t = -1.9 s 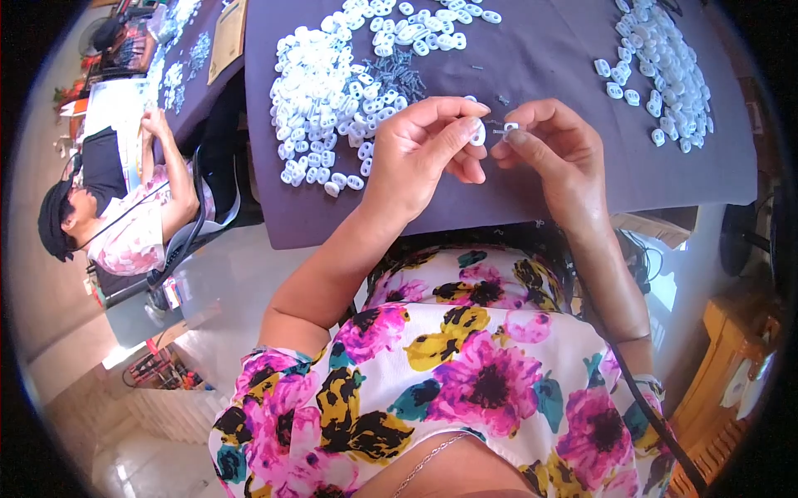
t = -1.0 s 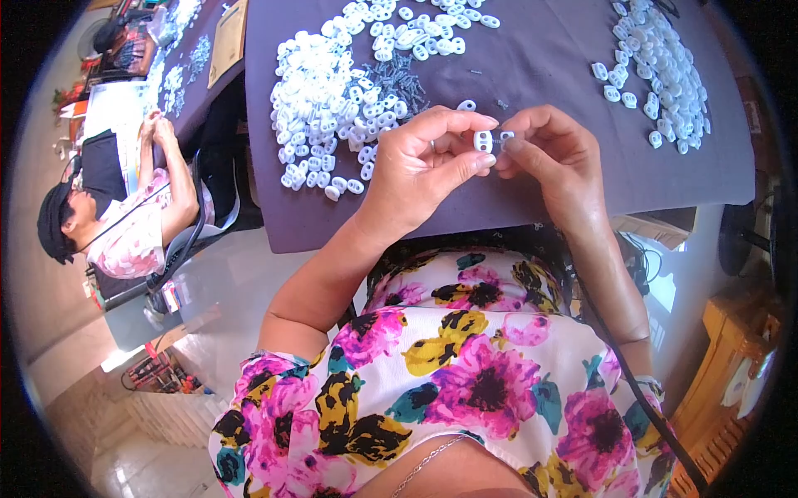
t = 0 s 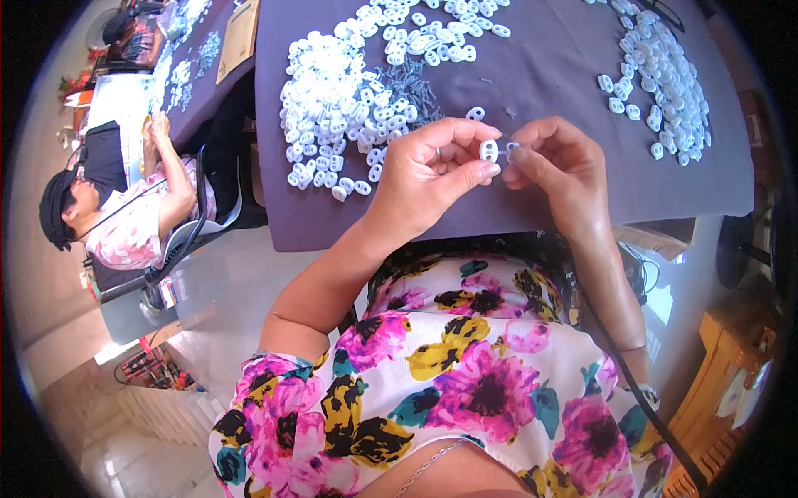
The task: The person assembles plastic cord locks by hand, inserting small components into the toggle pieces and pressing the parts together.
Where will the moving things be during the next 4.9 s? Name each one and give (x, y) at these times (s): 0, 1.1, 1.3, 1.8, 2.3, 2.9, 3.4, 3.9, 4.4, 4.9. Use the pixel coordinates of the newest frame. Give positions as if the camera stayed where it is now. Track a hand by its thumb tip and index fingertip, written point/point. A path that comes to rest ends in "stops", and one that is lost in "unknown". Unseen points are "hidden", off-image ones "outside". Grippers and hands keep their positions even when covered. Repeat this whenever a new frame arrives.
white two-hole cord lock housing: (489, 151) (483, 145) (434, 126) hidden hidden hidden hidden hidden hidden hidden
white two-hole cord lock housing: (475, 115) (475, 115) (475, 115) (473, 116) (474, 136) (473, 156) (484, 154) stops
white cord lock plunger with spring: (512, 151) (510, 155) (525, 145) (535, 134) (533, 142) (513, 158) (511, 157) stops
left hand: (489, 168)/(496, 136) (484, 157)/(491, 130) (429, 136)/(434, 109) (471, 125)/(474, 104) (475, 147)/(483, 121) (464, 154)/(476, 136) (479, 169)/(493, 138) stops
right hand: (518, 152)/(517, 143) (516, 153)/(516, 149) (528, 145)/(529, 139) (540, 134)/(540, 128) (537, 143)/(538, 135) (519, 157)/(518, 150) (518, 155)/(517, 148) unknown

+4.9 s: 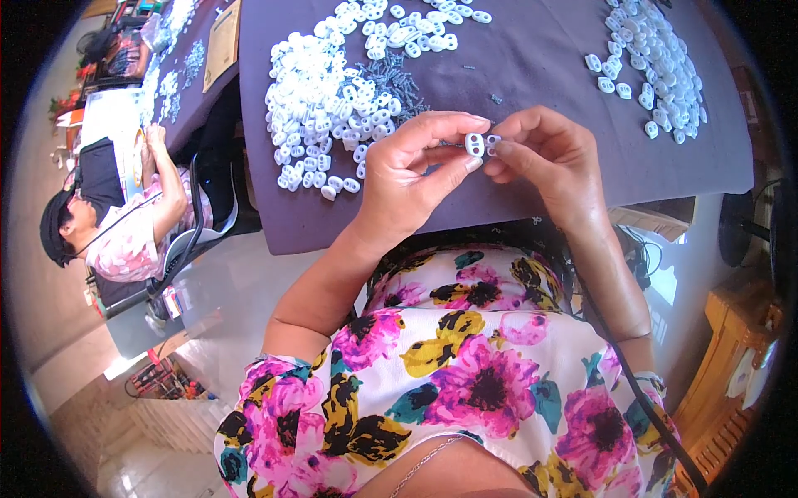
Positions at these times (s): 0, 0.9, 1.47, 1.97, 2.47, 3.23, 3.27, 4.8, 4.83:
white two-hole cord lock housing: (475, 144) (481, 149) (482, 147) (482, 142) (480, 164) (479, 178) (469, 172) hidden hidden
left hand: (470, 159)/(477, 123) (473, 160)/(482, 126) (477, 160)/(489, 131) (479, 159)/(485, 124) (468, 160)/(478, 122) (463, 175)/(475, 136) (451, 169)/(461, 130) (399, 110)/(398, 99) (399, 111)/(398, 99)
right hand: (502, 144)/(498, 137) (502, 147)/(501, 138) (500, 146)/(504, 141) (499, 142)/(496, 132) (478, 183)/(473, 154) (478, 207)/(470, 165) (481, 207)/(470, 158) (494, 92)/(489, 85) (493, 93)/(488, 85)

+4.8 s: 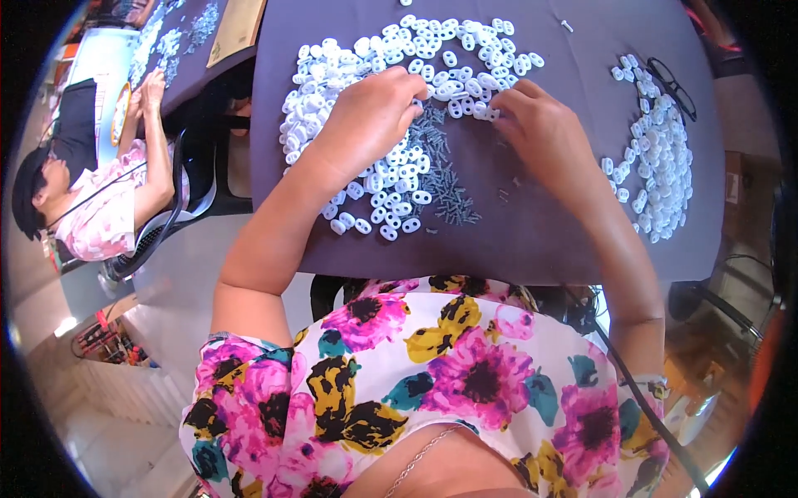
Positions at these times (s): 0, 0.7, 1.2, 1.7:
left hand: (416, 110)/(417, 99) (492, 126)/(497, 116) (437, 142)/(436, 133) (433, 64)/(434, 57)
right hand: (508, 117)/(505, 108) (524, 150)/(524, 140) (495, 137)/(503, 134) (498, 155)/(498, 144)

